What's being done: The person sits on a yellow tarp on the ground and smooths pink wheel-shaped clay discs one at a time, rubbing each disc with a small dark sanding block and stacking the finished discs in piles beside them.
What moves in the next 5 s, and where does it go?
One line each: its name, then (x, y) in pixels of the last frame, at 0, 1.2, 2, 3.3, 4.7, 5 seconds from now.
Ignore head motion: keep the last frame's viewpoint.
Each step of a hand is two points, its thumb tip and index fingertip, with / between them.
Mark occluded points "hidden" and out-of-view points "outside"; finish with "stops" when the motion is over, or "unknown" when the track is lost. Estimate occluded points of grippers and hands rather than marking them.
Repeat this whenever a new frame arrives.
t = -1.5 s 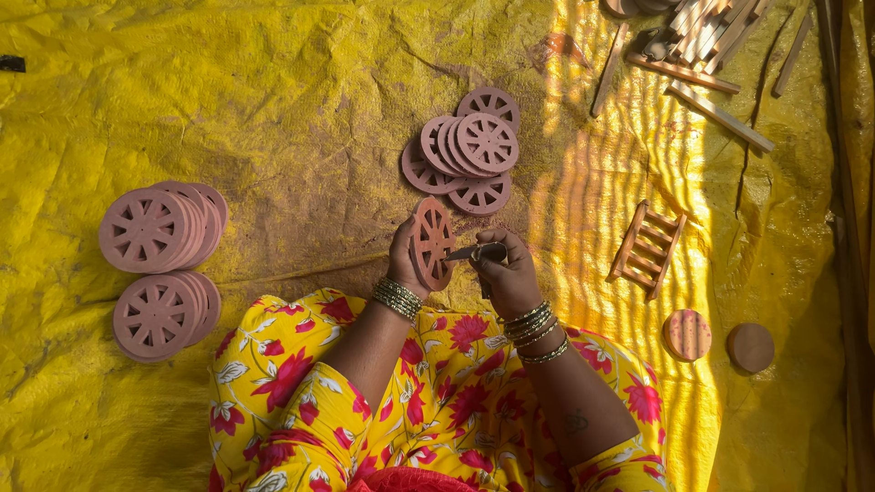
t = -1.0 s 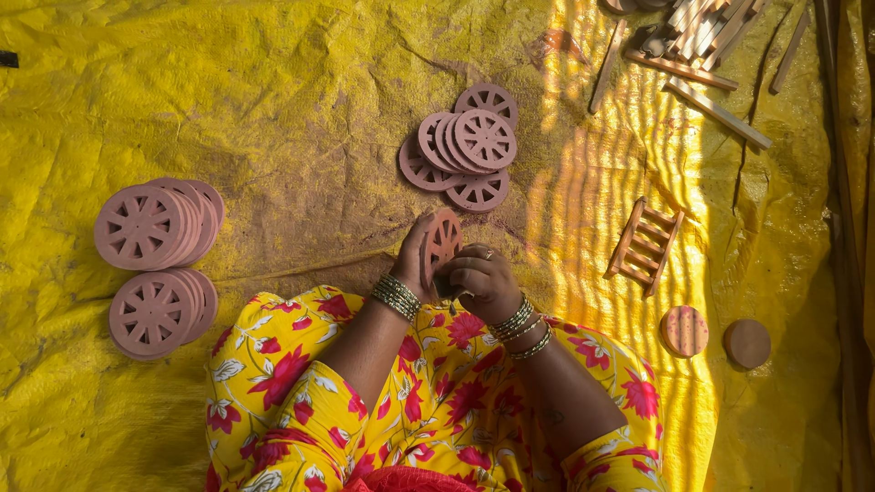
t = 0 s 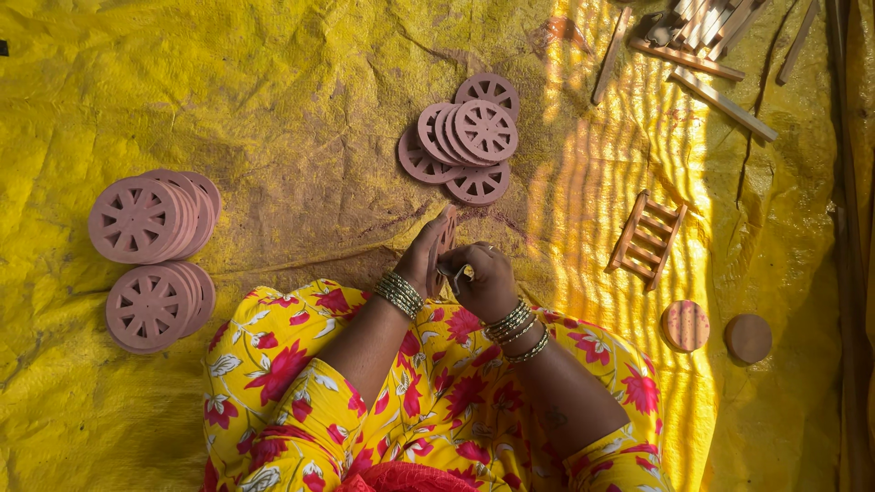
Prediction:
pink spoked wheel disc: (442, 250) (452, 225) (473, 229) (442, 212) (445, 236) (464, 258)
small dark sanding piece: (455, 276) (505, 215) (507, 220) (437, 252) (468, 263) (485, 261)
left hand: (441, 217)/(454, 212) (434, 210)/(436, 217) (477, 240)/(459, 246) (421, 214)/(437, 207) (441, 212)/(455, 203) (447, 233)/(481, 233)
right hand: (452, 269)/(455, 263) (490, 222)/(499, 212) (486, 223)/(494, 220) (445, 261)/(432, 239) (458, 265)/(456, 250) (471, 267)/(471, 269)

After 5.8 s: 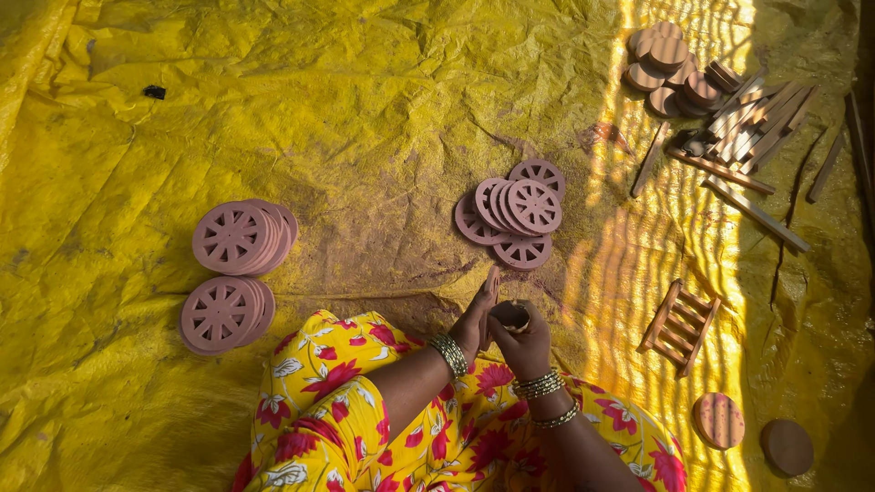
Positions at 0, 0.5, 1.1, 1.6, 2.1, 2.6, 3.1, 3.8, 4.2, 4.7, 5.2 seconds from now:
pink spoked wheel disc: (488, 303) (495, 299) (488, 305) (478, 304) (478, 299) (480, 292) (489, 288) (472, 301) (466, 292) (462, 289) (429, 248)
small dark sanding piece: (509, 316) (511, 307) (510, 307) (500, 308) (499, 311) (499, 315) (499, 314) (494, 306) (488, 309) (488, 307) (566, 289)
left hand: (489, 290)/(496, 271) (488, 286)/(514, 290) (490, 290)/(500, 287) (476, 278)/(485, 274) (462, 275)/(492, 279) (479, 301)/(482, 260) (495, 305)/(485, 266) (467, 277)/(488, 278) (454, 270)/(474, 267) (464, 269)/(464, 258) (448, 255)/(402, 234)
right hand: (494, 320)/(501, 311) (492, 320)/(498, 319) (489, 318)/(496, 311) (493, 305)/(508, 300) (495, 314)/(499, 307) (476, 325)/(482, 326) (475, 325)/(483, 318) (478, 322)/(488, 301) (471, 324)/(477, 309) (489, 312)/(488, 298) (561, 295)/(562, 271)

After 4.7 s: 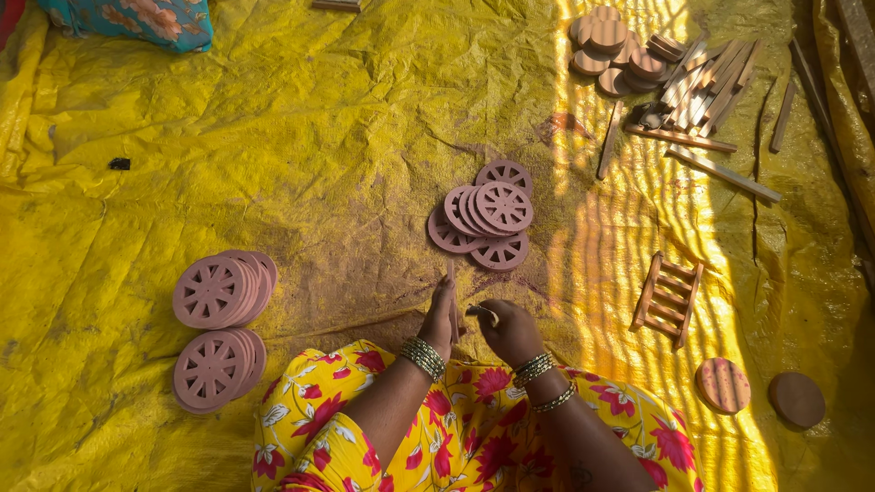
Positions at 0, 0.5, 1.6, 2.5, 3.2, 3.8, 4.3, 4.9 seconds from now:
pink spoked wheel disc: (453, 299) (413, 265) (458, 300) (468, 291) (461, 315) (453, 308) (454, 306) (464, 315)
small dark sanding piece: (481, 313) (555, 281) (484, 313) (491, 306) (482, 312) (479, 308) (479, 309) (482, 319)
left hand: (450, 280)/(451, 269) (431, 269)/(385, 256) (443, 281)/(465, 272) (483, 320)/(451, 263) (467, 295)/(465, 279) (452, 297)/(455, 266) (445, 293)/(457, 271) (457, 292)/(473, 280)
right hand: (483, 317)/(480, 303) (551, 288)/(547, 264) (468, 325)/(475, 311) (471, 322)/(467, 312) (466, 323)/(471, 319) (461, 320)/(467, 315) (463, 323)/(468, 313) (464, 336)/(474, 313)

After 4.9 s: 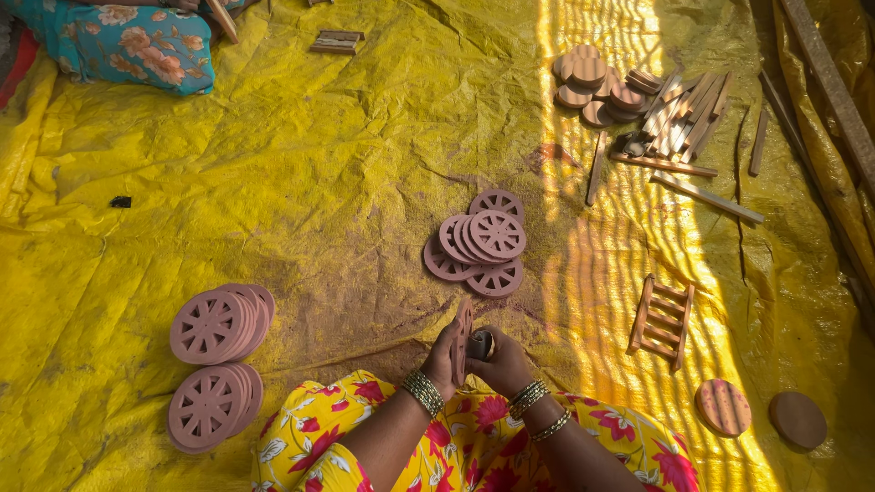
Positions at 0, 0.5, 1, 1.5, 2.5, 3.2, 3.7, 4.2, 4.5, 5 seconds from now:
pink spoked wheel disc: (462, 343) (460, 330) (463, 339) (451, 331) (461, 323) (475, 345) (485, 336) (480, 340) stops
small dark sanding piece: (480, 346) (501, 326) (506, 324) (488, 333) (514, 319) (519, 323) (516, 317) (508, 317) (499, 321) (506, 319)
left hand: (454, 319)/(469, 308) (438, 310)/(469, 308) (438, 321)/(467, 309) (428, 321)/(458, 308) (422, 322)/(467, 304) (455, 337)/(484, 328) (489, 357)/(488, 311) (479, 347)/(483, 315) (469, 334)/(482, 317) (474, 336)/(484, 322)
right hand: (463, 364)/(472, 340) (482, 336)/(488, 328) (488, 333)/(492, 327) (478, 341)/(482, 330) (497, 325)/(502, 318) (501, 322)/(506, 318) (500, 320)/(502, 318) (496, 327)/(500, 319) (488, 328)/(493, 322) (493, 328)/(500, 325)

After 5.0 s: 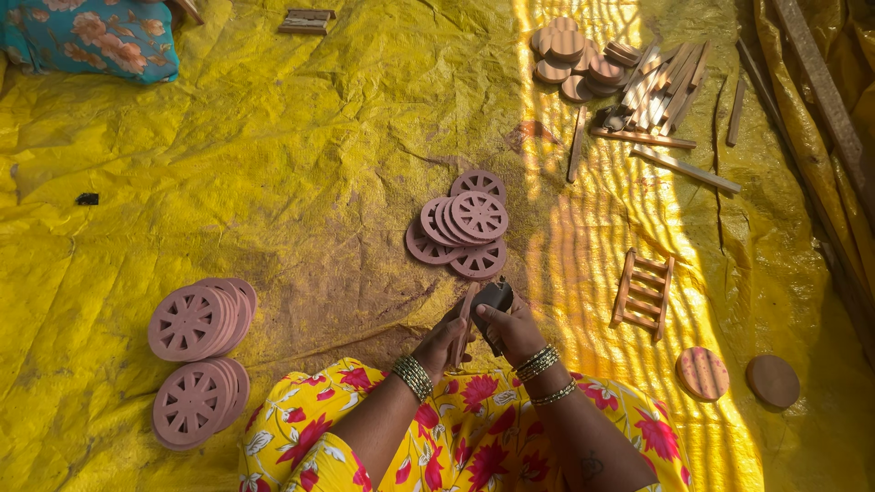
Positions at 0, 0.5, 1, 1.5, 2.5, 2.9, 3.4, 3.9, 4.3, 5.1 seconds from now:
pink spoked wheel disc: (463, 324) (459, 334) (454, 307) (457, 315) (467, 350) (472, 347) (477, 344) (496, 334) (486, 355) (491, 366)
small dark sanding piece: (492, 299) (481, 308) (496, 299) (502, 291) (467, 304) (451, 340) (483, 311) (504, 296) (503, 296) (490, 305)
left hand: (461, 318)/(471, 304) (461, 312)/(470, 318) (485, 346)/(442, 279) (431, 304)/(456, 289) (473, 348)/(480, 343) (485, 371)/(488, 363) (487, 372)/(489, 361) (484, 363)/(492, 341) (483, 384)/(498, 352) (496, 398)/(501, 331)
right hand: (480, 309)/(486, 306) (470, 312)/(477, 309) (483, 307)/(486, 303) (484, 299)/(489, 283) (473, 314)/(476, 291) (459, 335)/(458, 326) (491, 296)/(484, 301) (508, 276)/(492, 294) (506, 284)/(499, 289) (511, 284)/(497, 289)

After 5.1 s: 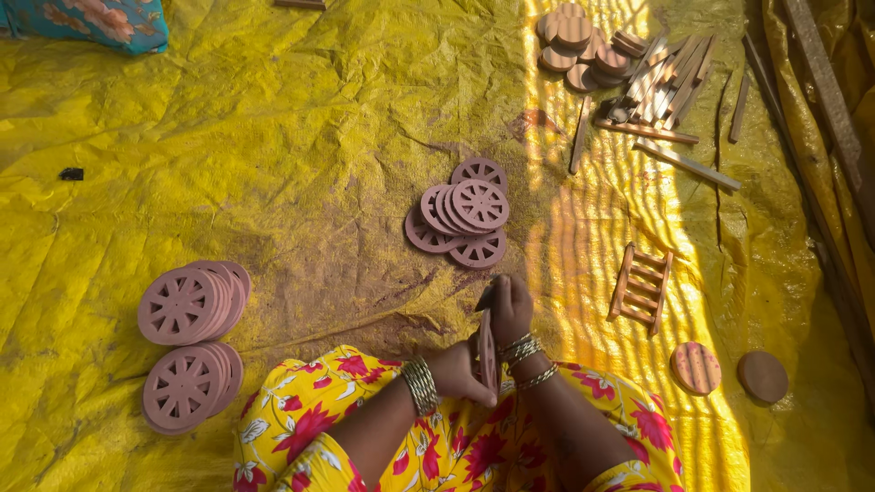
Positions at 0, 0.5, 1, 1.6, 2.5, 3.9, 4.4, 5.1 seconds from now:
pink spoked wheel disc: (487, 355) (437, 288) (435, 286) (474, 326) (444, 287) (440, 310) (462, 310) (446, 294)
small dark sanding piece: (487, 295) (423, 310) (429, 319) (485, 317) (438, 315) hidden (472, 268) (456, 289)
left hand: (491, 387)/(497, 321) (417, 282)/(443, 278) (426, 280)/(435, 258) (486, 348)/(481, 297) (439, 288)/(449, 270) (425, 279)/(429, 273) (467, 303)/(465, 279) (436, 283)/(448, 256)
right hand: (509, 275)/(494, 279) (436, 344)/(436, 301) (438, 350)/(438, 306) (498, 277)/(510, 261) (443, 335)/(448, 291) (458, 316)/(438, 294) (475, 289)/(482, 265) (469, 320)/(455, 274)

